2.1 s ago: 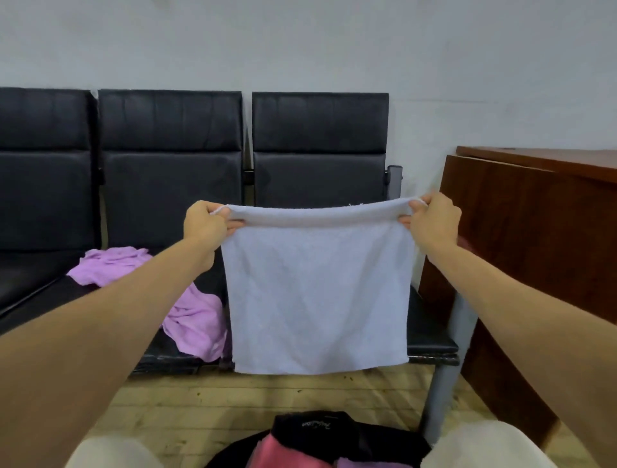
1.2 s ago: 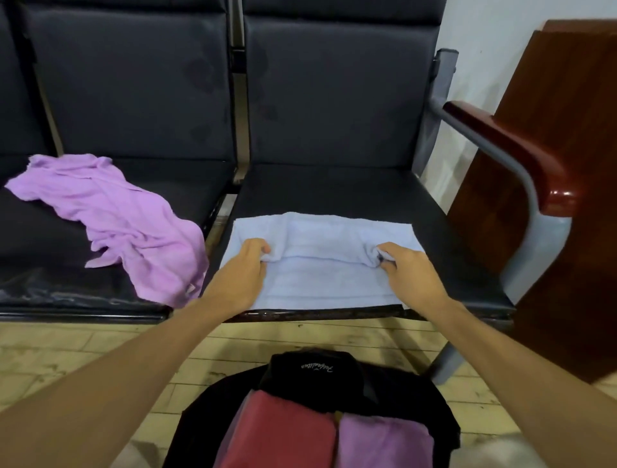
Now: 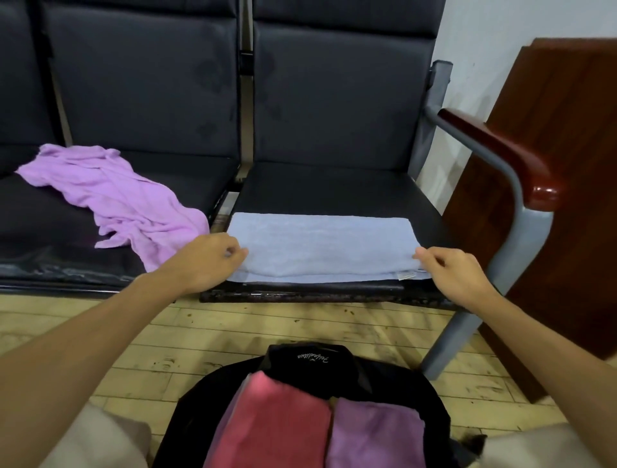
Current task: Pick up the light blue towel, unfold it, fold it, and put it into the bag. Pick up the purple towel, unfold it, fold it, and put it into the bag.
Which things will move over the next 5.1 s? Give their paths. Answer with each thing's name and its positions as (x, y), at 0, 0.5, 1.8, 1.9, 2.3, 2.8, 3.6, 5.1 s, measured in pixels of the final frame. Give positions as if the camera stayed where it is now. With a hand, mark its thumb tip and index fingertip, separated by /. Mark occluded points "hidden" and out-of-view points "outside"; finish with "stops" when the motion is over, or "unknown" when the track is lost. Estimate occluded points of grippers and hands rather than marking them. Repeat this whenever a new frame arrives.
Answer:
light blue striped towel: (326, 247) (322, 251) (366, 262) (372, 263) (365, 260) (353, 270) (392, 358) (375, 434)
black duffel bag: (308, 405) (308, 405) (308, 405) (308, 405) (308, 405) (308, 405) (308, 405) outside
left hand: (244, 247)/(235, 263) (254, 243)/(226, 251) (392, 217)/(390, 230) (396, 227)/(402, 245) (365, 239)/(379, 238) (316, 266)/(336, 260) (369, 359)/(379, 366) (309, 378)/(309, 362)
right hand: (419, 249)/(420, 271) (399, 245)/(425, 254) (408, 259)/(399, 261) (411, 260)/(399, 260) (422, 232)/(404, 249) (374, 248)/(375, 254) (432, 338)/(421, 319) (378, 384)/(379, 372)

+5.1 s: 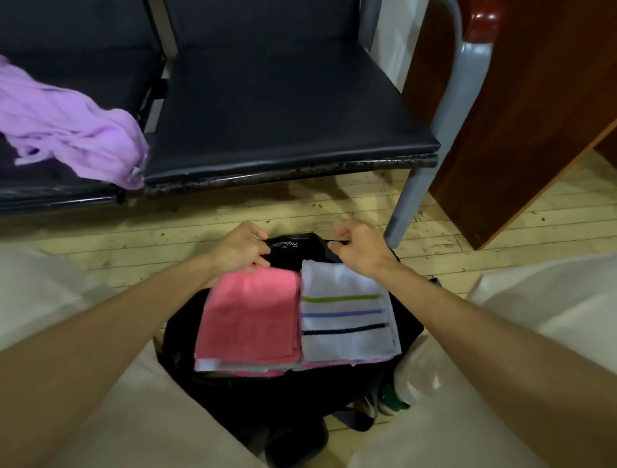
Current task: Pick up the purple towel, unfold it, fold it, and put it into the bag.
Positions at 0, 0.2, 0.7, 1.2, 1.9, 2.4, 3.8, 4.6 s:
light purple towel: (67, 127) (67, 127) (67, 127) (31, 118) (128, 131) (198, 149) (263, 163) (272, 173)
black duffel bag: (294, 338) (279, 273) stops
left hand: (267, 246)/(268, 236) (240, 212)/(241, 200) (85, 180)/(83, 157) (27, 162)/(21, 153) (85, 103)/(98, 118) (183, 112)/(180, 111) (239, 120)/(250, 132) (214, 156)/(218, 137)
right hand: (330, 242)/(333, 234) (279, 211)/(276, 209) (135, 133)/(119, 131) (96, 153)/(103, 165) (156, 39)/(137, 36) (247, 143)/(258, 153) (304, 91)/(302, 98) (324, 83)/(333, 87)

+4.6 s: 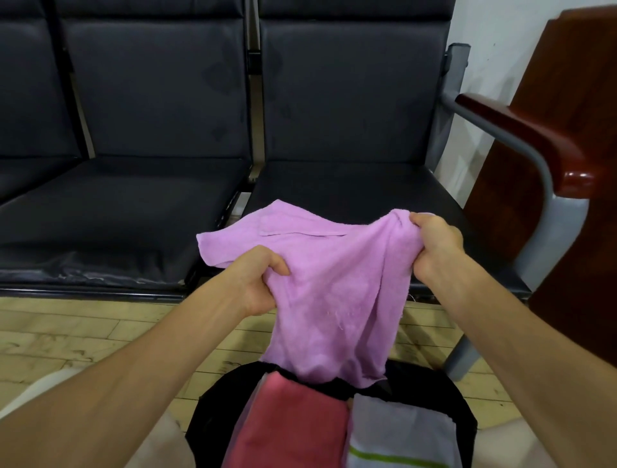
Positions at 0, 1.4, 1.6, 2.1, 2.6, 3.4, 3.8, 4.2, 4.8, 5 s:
light purple towel: (333, 285) (322, 293) (321, 303) (332, 288) (331, 306) (367, 255) (367, 269) (395, 288) (347, 217) (346, 214)
left hand: (288, 277)/(296, 260) (236, 202)/(248, 218) (222, 210)/(228, 232) (202, 157)/(190, 183) (128, 63)/(148, 89) outside outside outside outside outside/(163, 18)
right hand: (403, 217)/(409, 219) (388, 213)/(375, 232) (402, 217)/(388, 234) (466, 135)/(473, 130) (556, 82)/(589, 91) outside outside outside outside outside

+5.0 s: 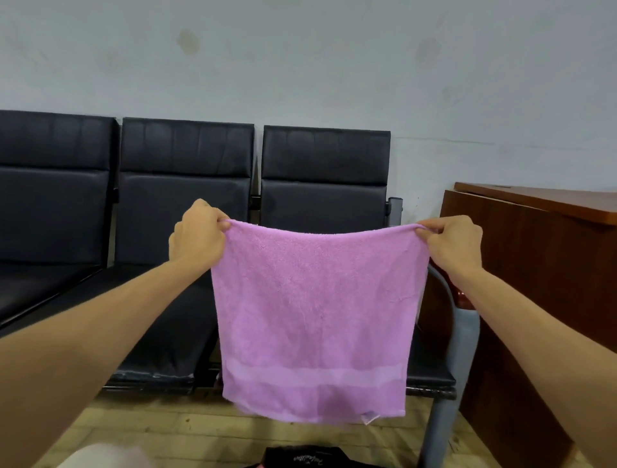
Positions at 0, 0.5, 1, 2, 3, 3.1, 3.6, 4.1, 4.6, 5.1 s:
light purple towel: (316, 323) (318, 331) (314, 361) (307, 350) (308, 338) (304, 339) (305, 341) (305, 341) (302, 349) (316, 359)
left hand: (220, 215)/(224, 221) (249, 257)/(254, 260) (264, 355)/(271, 343) (240, 322)/(248, 317) (243, 325)/(245, 324) (238, 327)/(239, 328) (243, 350)/(238, 361) (251, 339)/(223, 345) (245, 333)/(244, 341) (272, 321)/(273, 320)
right hand: (421, 225)/(421, 220) (395, 262)/(389, 262) (366, 348)/(363, 348) (370, 322)/(365, 323) (372, 318)/(365, 312) (371, 327)/(363, 320) (367, 355)/(369, 358) (365, 340)/(388, 345) (357, 352)/(364, 343) (369, 354)/(363, 356)

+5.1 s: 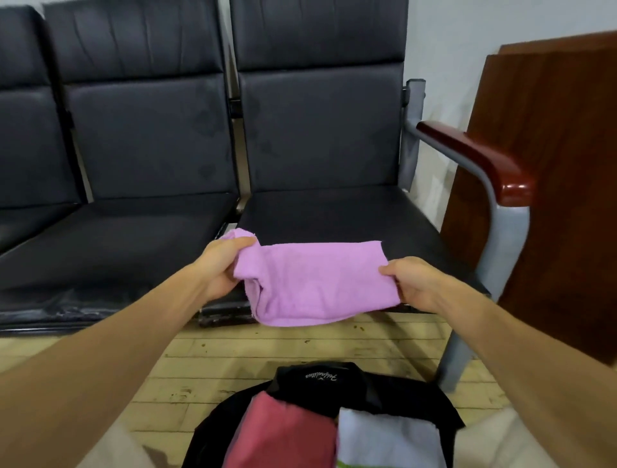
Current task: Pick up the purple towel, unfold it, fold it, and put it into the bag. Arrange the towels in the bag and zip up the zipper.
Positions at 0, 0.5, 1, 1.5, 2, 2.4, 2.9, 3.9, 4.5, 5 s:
light purple towel: (316, 282) (356, 281) (354, 282) (329, 289) (312, 315) (306, 365) (290, 458) outside outside outside
black duffel bag: (323, 415) (323, 415) (323, 415) (323, 415) (323, 415) (323, 415) (323, 415) (323, 415) outside outside
left hand: (256, 242)/(258, 241) (352, 238)/(355, 247) (353, 263)/(365, 267) (277, 288)/(291, 275) (264, 296)/(277, 301) (281, 351)/(290, 360) (267, 429)/(263, 399) (259, 435)/(265, 421) (217, 422)/(225, 418) (222, 422)/(227, 418)
right hand: (382, 272)/(375, 274) (392, 266)/(379, 267) (384, 243)/(373, 262) (353, 261)/(352, 259) (325, 271)/(314, 267) (336, 324)/(325, 314) (325, 437)/(318, 417) (305, 431)/(308, 424) (264, 459)/(265, 397) (233, 450)/(266, 399)

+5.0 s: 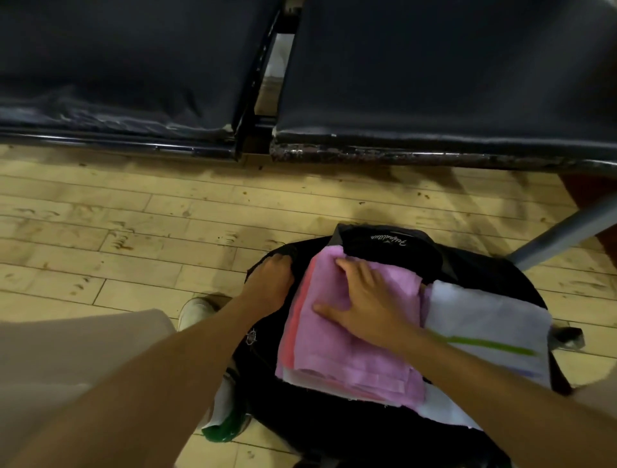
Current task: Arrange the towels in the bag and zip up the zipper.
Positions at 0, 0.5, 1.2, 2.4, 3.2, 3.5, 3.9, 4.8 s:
light blue striped towel: (484, 347) (484, 347) (484, 347) (484, 347) (484, 347) (484, 347) (480, 364) (462, 360)
light purple towel: (357, 328) (357, 336) (355, 339) (352, 343) (350, 338) (348, 356) (390, 365) (390, 365)
left hand: (284, 272)/(287, 268) (286, 267)/(294, 254) (278, 301)/(296, 273) (310, 280)/(295, 277) (349, 239)/(346, 243) (343, 295)/(345, 289) (383, 279)/(393, 259) (397, 299)/(404, 302)
right hand: (311, 303)/(338, 257) (321, 321)/(330, 277) (320, 327)/(325, 277) (319, 332)/(315, 285) (336, 340)/(341, 288) (332, 336)/(342, 290) (447, 304)/(443, 294) (413, 341)/(429, 301)

